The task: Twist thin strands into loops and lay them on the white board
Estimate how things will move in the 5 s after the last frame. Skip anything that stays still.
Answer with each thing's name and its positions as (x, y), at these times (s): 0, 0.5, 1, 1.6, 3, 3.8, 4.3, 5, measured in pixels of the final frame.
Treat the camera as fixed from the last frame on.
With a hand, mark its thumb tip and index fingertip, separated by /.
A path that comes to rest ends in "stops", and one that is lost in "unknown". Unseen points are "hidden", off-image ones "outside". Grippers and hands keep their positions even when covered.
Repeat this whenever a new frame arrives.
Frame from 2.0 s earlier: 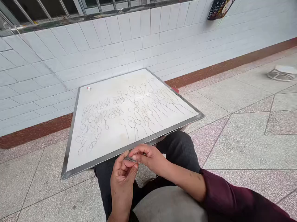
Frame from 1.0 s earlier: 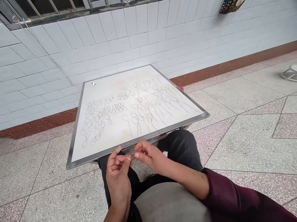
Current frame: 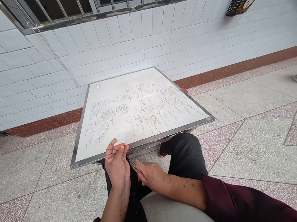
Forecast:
thin wire strand with loop: (126, 146) (130, 144) (136, 149) (137, 148) (149, 146) (149, 141) (130, 144) (125, 133)
left hand: (123, 144)/(115, 140) (128, 144)/(119, 137) (138, 150)/(130, 139) (139, 150)/(131, 141) (149, 158)/(144, 146) (150, 159)/(145, 148) (133, 146)/(127, 142) (126, 137)/(122, 135)
right hand: (137, 172)/(137, 175) (145, 149)/(142, 151) (139, 150)/(137, 148) (138, 149)/(138, 149) (149, 141)/(150, 144) (148, 139)/(148, 142) (143, 148)/(141, 147) (168, 148)/(166, 149)

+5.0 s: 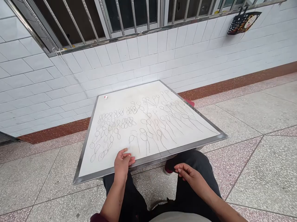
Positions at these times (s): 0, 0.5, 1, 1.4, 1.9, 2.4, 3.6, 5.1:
thin wire strand with loop: (130, 148) (126, 146) (127, 144) (129, 143) (129, 140) stops
thin wire strand with loop: hidden hidden hidden hidden hidden hidden (115, 146) (125, 161)
left hand: (131, 153)/(127, 150) (125, 154)/(122, 150) (127, 153)/(125, 148) (129, 153)/(129, 146) (128, 147)/(127, 142) (115, 152)/(117, 149) (121, 159)/(125, 161) (124, 167)/(124, 162)
right hand: (176, 169)/(174, 169) (187, 168)/(184, 168) (181, 167)/(178, 167) (180, 167)/(177, 167) (179, 167)/(176, 167) (151, 160)/(149, 163) (118, 146)/(117, 150) (133, 163)/(126, 164)

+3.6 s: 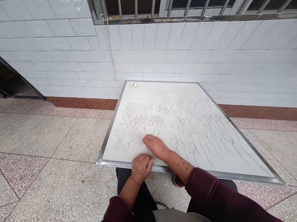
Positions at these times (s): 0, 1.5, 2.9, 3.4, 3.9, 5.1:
thin wire strand with loop: (142, 141) (180, 176) (177, 175) (176, 175) (176, 175) (170, 172)
left hand: (153, 159)/(154, 162) (180, 184)/(172, 173) (181, 183)/(169, 167) (177, 177)/(167, 163) (179, 178)/(166, 164) (174, 170)/(162, 154)
right hand: (146, 142)/(144, 146) (192, 183)/(184, 181) (187, 181)/(179, 178) (184, 182)/(176, 180) (186, 183)/(177, 180) (179, 191)/(174, 186)

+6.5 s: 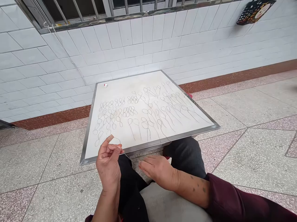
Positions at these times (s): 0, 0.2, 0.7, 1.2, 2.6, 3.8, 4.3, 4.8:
thin wire strand with loop: (122, 149) (125, 149) (130, 149) (128, 150) (135, 153) (131, 153) (130, 150) (132, 145)
left hand: (120, 143)/(112, 136) (124, 145)/(114, 135) (130, 147)/(121, 136) (128, 147)/(120, 136) (137, 155)/(127, 137) (130, 146)/(123, 139) (129, 143)/(122, 138) (133, 141)/(125, 136)
right hand: (140, 167)/(145, 172) (135, 170)/(138, 157) (134, 158)/(129, 155) (135, 163)/(128, 159) (134, 153)/(135, 154) (139, 165)/(138, 168) (142, 158)/(139, 160) (134, 150)/(135, 150)

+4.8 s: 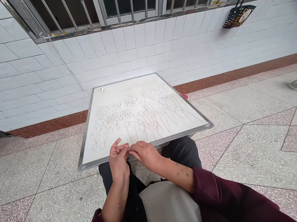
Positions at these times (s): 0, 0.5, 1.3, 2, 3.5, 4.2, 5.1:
thin wire strand with loop: (128, 147) (128, 145) (126, 145) (130, 143) (182, 114) (181, 119) (181, 119)
left hand: (128, 144)/(120, 139) (129, 144)/(121, 139) (127, 143)/(119, 139) (131, 140)/(124, 136) (125, 148)/(123, 145) (124, 149)/(121, 147) (101, 156)/(97, 152)
right hand: (130, 152)/(131, 152) (132, 152)/(130, 154) (133, 155)/(127, 151) (138, 151)/(135, 149) (186, 122)/(187, 124) (193, 120)/(191, 122) (171, 159)/(168, 159)

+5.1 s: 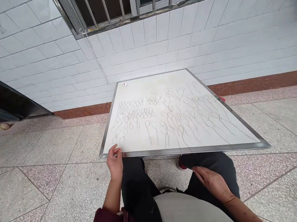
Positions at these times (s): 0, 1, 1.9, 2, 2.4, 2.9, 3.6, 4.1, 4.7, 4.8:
thin figure-eight wire strand: (124, 137) (124, 138) (154, 154) (157, 157) (169, 163) (168, 167) (167, 166) (165, 163) (162, 161) (163, 161)
left hand: (120, 150)/(117, 145) (125, 141)/(120, 132) (145, 148)/(142, 135) (150, 153)/(147, 137) (154, 159)/(150, 143) (165, 168)/(153, 153) (166, 168)/(158, 156) (165, 167)/(156, 155) (162, 165)/(154, 153) (163, 166)/(155, 155)
right hand: (195, 172)/(191, 170) (195, 171)/(192, 171) (171, 151)/(165, 143) (168, 153)/(162, 148) (178, 160)/(173, 160) (175, 167)/(170, 168) (174, 166)/(170, 167) (174, 169)/(167, 167) stops

